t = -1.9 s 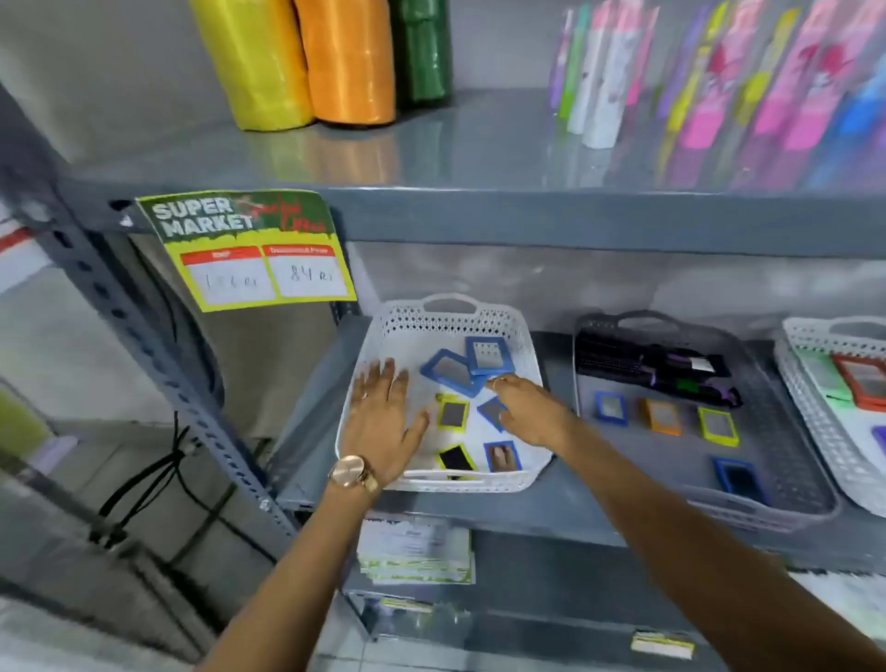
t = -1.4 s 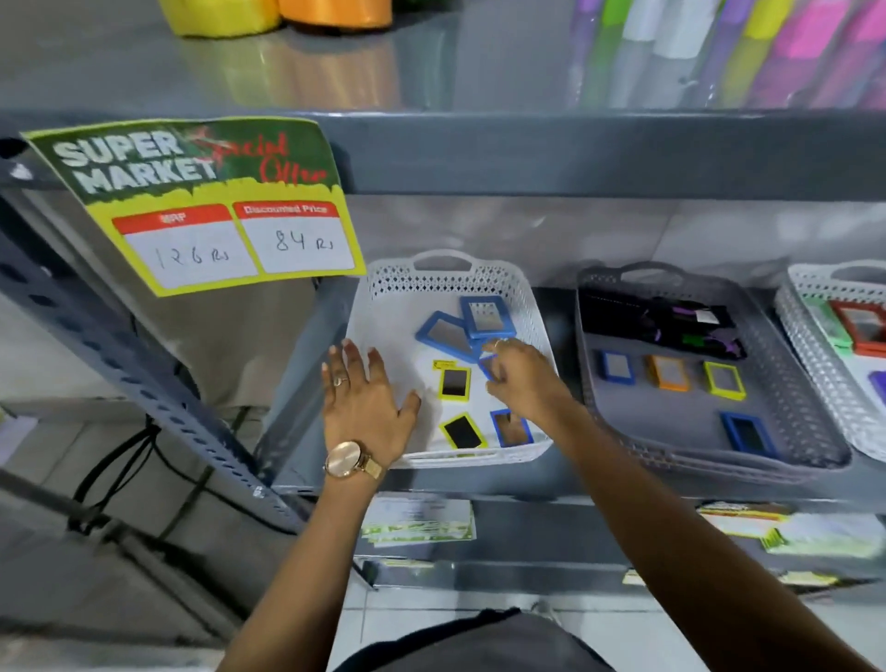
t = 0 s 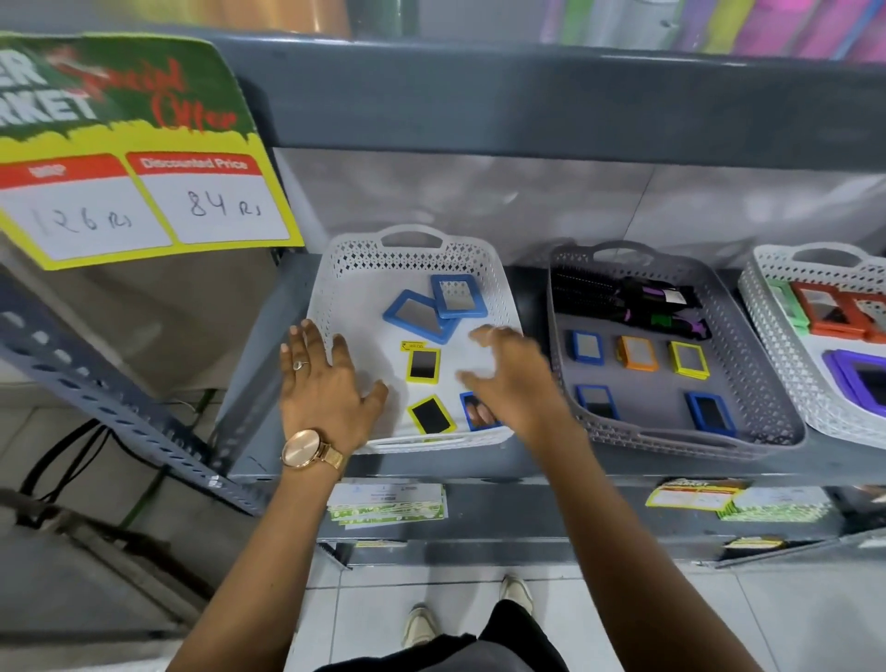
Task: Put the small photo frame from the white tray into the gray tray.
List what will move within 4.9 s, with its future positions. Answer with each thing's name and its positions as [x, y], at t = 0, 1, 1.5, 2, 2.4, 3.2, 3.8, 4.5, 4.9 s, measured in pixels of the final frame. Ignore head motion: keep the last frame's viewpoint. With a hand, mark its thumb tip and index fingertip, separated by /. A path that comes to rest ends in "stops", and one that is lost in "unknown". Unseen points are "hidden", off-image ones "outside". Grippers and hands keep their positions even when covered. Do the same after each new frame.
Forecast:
small blue photo frame: [479, 412] [470, 379] [595, 393] [595, 399] stops
small yellow photo frame: [431, 416] [431, 416] [431, 416] [431, 416] [423, 410] [648, 390] [649, 410] stops
small yellow photo frame: [422, 364] [422, 364] [422, 364] [422, 364] [422, 364] [422, 364] [422, 364] [454, 343] [474, 330]
right hand: [463, 373]/[475, 335] [464, 411]/[473, 377] [606, 404]/[596, 392] [594, 390]/[615, 366] [424, 419]/[429, 380] [624, 383]/[649, 385] [637, 382]/[643, 387] [403, 372]/[415, 345] [468, 350]/[469, 317]

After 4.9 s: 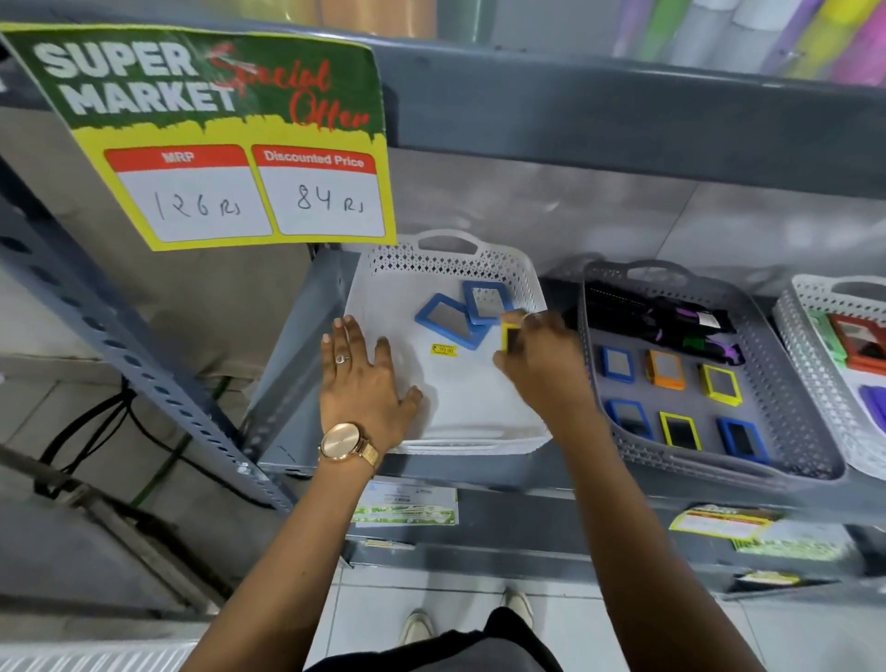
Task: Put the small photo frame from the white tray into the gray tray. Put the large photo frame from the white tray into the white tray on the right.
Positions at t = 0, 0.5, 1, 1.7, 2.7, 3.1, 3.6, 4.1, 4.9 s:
small yellow photo frame: [511, 338] [677, 404] [671, 428] hidden [669, 429] stops
large blue photo frame: [487, 301] [487, 301] [487, 301] [478, 293] [885, 313] outside [864, 399] outside outside
large blue photo frame: [451, 320] [451, 320] [451, 320] [451, 320] [451, 320] [451, 320] [451, 320] [451, 320] [520, 266]
left hand: [419, 382]/[382, 330] [419, 382]/[380, 330] [421, 383]/[385, 337] [421, 380]/[382, 340] [718, 385]/[645, 332] [655, 378]/[595, 337] [638, 371]/[587, 327] [601, 379]/[555, 332] [595, 379]/[562, 333]
right hand: [504, 358]/[505, 325] [663, 420]/[669, 386] [669, 427]/[681, 409] [471, 325]/[477, 329] [843, 333]/[845, 344] [861, 393]/[878, 383] [860, 385]/[847, 395] [550, 302]/[536, 285] [532, 279]/[539, 286]

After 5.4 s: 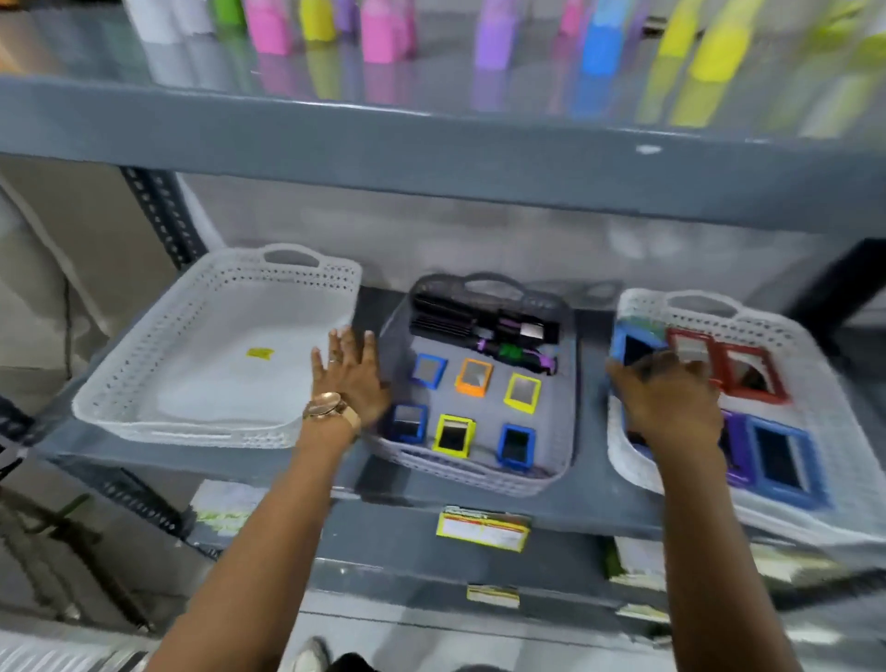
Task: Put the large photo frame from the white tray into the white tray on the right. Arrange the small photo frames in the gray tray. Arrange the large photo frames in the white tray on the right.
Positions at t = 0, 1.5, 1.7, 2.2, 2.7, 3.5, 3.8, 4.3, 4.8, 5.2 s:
large blue photo frame: [637, 349] [644, 420] [644, 420] [644, 420] [644, 420] [666, 432] stops
large purple photo frame: [732, 448] [732, 448] [732, 448] [732, 448] [732, 448] [716, 431] [714, 431] [728, 434] stops
large blue photo frame: [785, 461] [785, 461] [785, 461] [785, 461] [785, 461] [785, 461] [785, 461] [788, 446] [792, 447] [792, 433]
left hand: [386, 379]/[363, 327] [382, 400]/[386, 341] [384, 398]/[389, 339] [620, 395]/[588, 342] [643, 429]/[619, 370] [692, 474]/[703, 385] [694, 474]/[696, 393] [734, 479]/[741, 388] [740, 484]/[752, 372] [549, 395]/[540, 368]
right hand: [601, 357]/[632, 376] [557, 408]/[563, 354] [561, 401]/[562, 348] [829, 458]/[838, 431] [834, 449]/[839, 410] [769, 474]/[716, 374] [765, 474]/[709, 363] [836, 491]/[754, 379] [815, 456]/[751, 365] [606, 386]/[589, 336]

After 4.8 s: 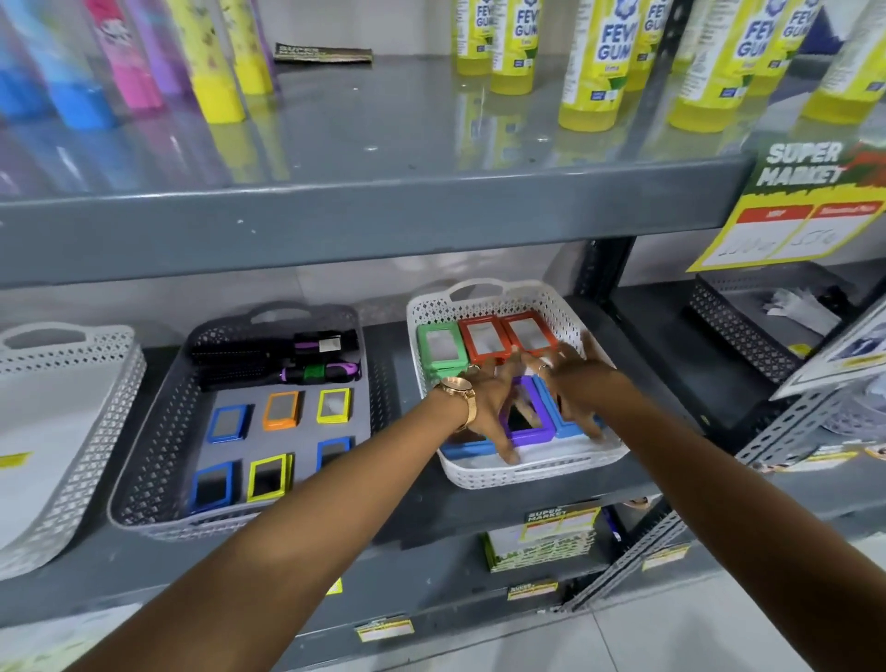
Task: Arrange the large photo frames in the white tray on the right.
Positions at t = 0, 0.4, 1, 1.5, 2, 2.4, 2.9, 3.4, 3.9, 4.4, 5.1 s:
left hand: [518, 460]/[520, 352] [321, 426]/[319, 399] [223, 492]/[233, 472] [217, 491]/[231, 482] [214, 494]/[238, 467] [219, 493]/[245, 436] [212, 498]/[250, 424] [220, 495]/[252, 435] [251, 484]/[251, 444] [261, 477]/[268, 450] [213, 451]/[237, 395]
right hand: [582, 413]/[523, 345] [370, 404]/[350, 358] [262, 485]/[262, 466] [258, 482]/[249, 474] [257, 484]/[251, 468] [250, 484]/[248, 470] [262, 476]/[244, 478] [260, 477]/[239, 468] [285, 479]/[282, 454] [291, 467]/[292, 435] [274, 437]/[271, 394]

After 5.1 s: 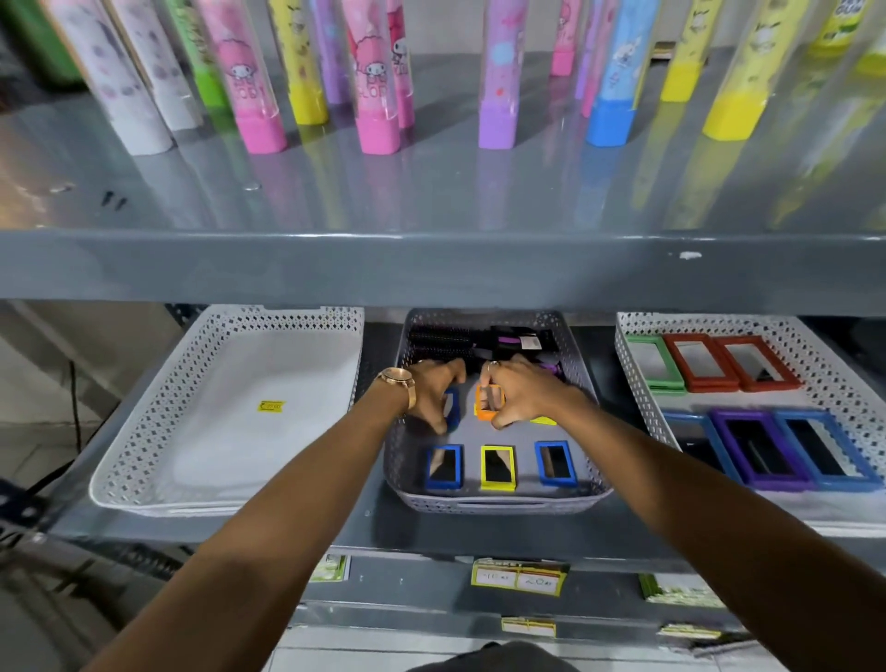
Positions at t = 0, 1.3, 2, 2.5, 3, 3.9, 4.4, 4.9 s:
left hand: [443, 433]/[458, 383] [444, 429]/[464, 368] [483, 415]/[491, 356] [485, 417]/[491, 359] [492, 428]/[498, 367] [509, 482]/[510, 427] [499, 485]/[520, 414] [450, 487]/[462, 417]
right hand: [497, 431]/[487, 387] [504, 428]/[488, 382] [545, 426]/[538, 383] [551, 430]/[537, 389] [552, 433]/[535, 390] [563, 484]/[546, 431] [557, 478]/[546, 435] [499, 479]/[488, 435]

